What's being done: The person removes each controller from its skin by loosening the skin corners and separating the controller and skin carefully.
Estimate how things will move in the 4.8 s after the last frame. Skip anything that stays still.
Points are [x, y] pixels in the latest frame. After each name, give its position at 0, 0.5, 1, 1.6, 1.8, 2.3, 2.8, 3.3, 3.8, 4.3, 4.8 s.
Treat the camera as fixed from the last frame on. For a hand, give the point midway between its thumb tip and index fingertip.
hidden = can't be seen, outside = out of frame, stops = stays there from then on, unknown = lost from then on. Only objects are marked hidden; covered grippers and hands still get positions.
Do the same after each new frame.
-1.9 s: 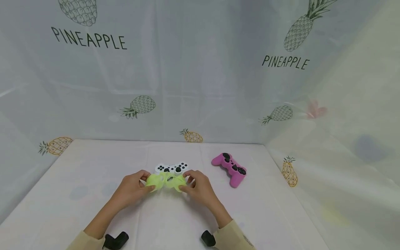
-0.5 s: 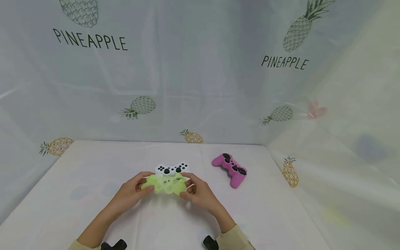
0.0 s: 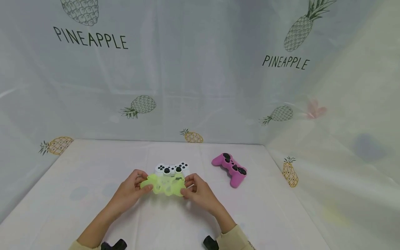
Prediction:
lime green controller skin: [164, 185] [165, 183] [166, 182] [167, 182] [167, 182] [164, 187] [154, 193] [140, 197] [125, 199] [120, 200] [119, 201]
left hand: [149, 185] [152, 184] [152, 183] [151, 184] [151, 183] [145, 183] [137, 191] [125, 194] [107, 194] [101, 195] [101, 196]
right hand: [182, 190] [182, 187] [184, 185] [184, 184] [183, 183] [179, 188] [172, 197] [159, 202] [143, 203] [137, 203] [137, 204]

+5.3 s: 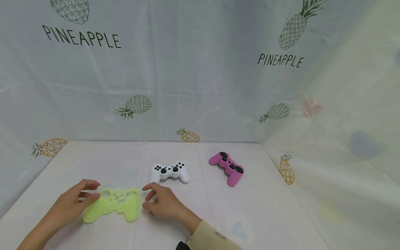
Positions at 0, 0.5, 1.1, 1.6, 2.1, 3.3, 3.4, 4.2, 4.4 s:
left hand: [97, 191] [115, 182] [138, 169] [151, 168] [157, 172] [155, 179] [155, 178] [152, 179] [148, 177]
right hand: [141, 201] [161, 189] [183, 176] [186, 172] [183, 172] [180, 173] [180, 173] [177, 176] [174, 176]

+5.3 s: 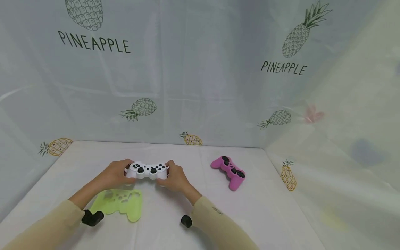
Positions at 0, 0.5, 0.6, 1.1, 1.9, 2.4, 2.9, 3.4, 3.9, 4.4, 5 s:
white game controller: [147, 171] [137, 171] [136, 171] [128, 173] [126, 174] [126, 174] [126, 174] [132, 175] stops
left hand: [133, 176] [124, 176] [121, 176] [114, 177] [111, 178] [111, 178] [112, 178] [121, 165] [153, 160] [181, 161] [203, 159]
right hand: [159, 176] [151, 177] [149, 177] [141, 179] [139, 179] [138, 180] [144, 176] [168, 169] [201, 167] [229, 174] [246, 180]

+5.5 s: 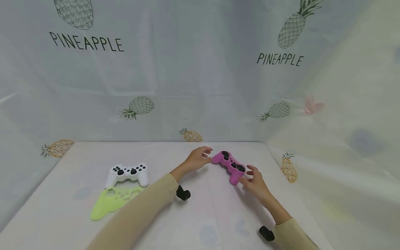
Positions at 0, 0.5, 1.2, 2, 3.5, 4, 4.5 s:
black controller in pink skin: [230, 165] [231, 165] [231, 166] [229, 167] [194, 168] [185, 173] [182, 179]
left hand: [213, 155] [220, 154] [222, 157] [219, 157] [180, 163] [169, 173] [165, 178]
right hand: [246, 175] [245, 175] [244, 175] [241, 176] [209, 170] [200, 174] [196, 178]

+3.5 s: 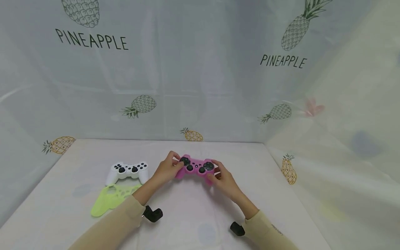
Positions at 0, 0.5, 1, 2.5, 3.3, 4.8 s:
black controller in pink skin: [196, 167] [187, 173] [183, 178] [181, 186] [180, 187] [178, 191]
left hand: [181, 162] [170, 171] [166, 177] [171, 182] [172, 185] [169, 191]
right hand: [210, 170] [201, 173] [197, 177] [195, 187] [194, 190] [189, 192]

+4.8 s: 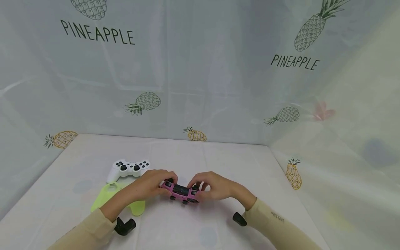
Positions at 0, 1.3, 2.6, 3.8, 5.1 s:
black controller in pink skin: [181, 192] [181, 193] [183, 194] [186, 189] [188, 186]
left hand: [172, 192] [171, 195] [175, 196] [180, 189] [182, 187]
right hand: [193, 194] [192, 191] [192, 192] [205, 187] [200, 181]

